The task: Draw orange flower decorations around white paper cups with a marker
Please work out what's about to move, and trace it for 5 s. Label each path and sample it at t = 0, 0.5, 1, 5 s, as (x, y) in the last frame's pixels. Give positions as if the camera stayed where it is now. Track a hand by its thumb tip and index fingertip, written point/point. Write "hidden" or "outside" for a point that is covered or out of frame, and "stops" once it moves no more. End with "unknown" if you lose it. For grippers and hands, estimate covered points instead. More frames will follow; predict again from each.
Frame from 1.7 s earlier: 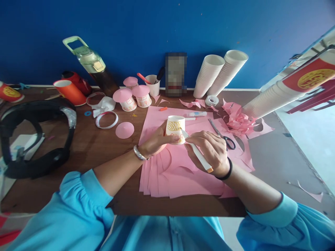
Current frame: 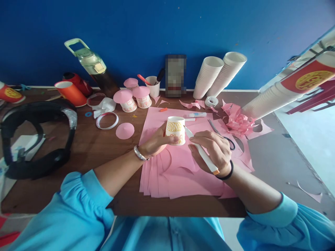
white marker with orange end: (202, 151) (205, 141) (201, 130) (198, 154)
left hand: (181, 140)/(182, 131) (181, 138)/(181, 127) (175, 131)/(179, 121) (184, 137)/(181, 125)
right hand: (192, 142)/(189, 141) (195, 140)/(190, 131) (184, 137)/(190, 120) (191, 144)/(185, 142)

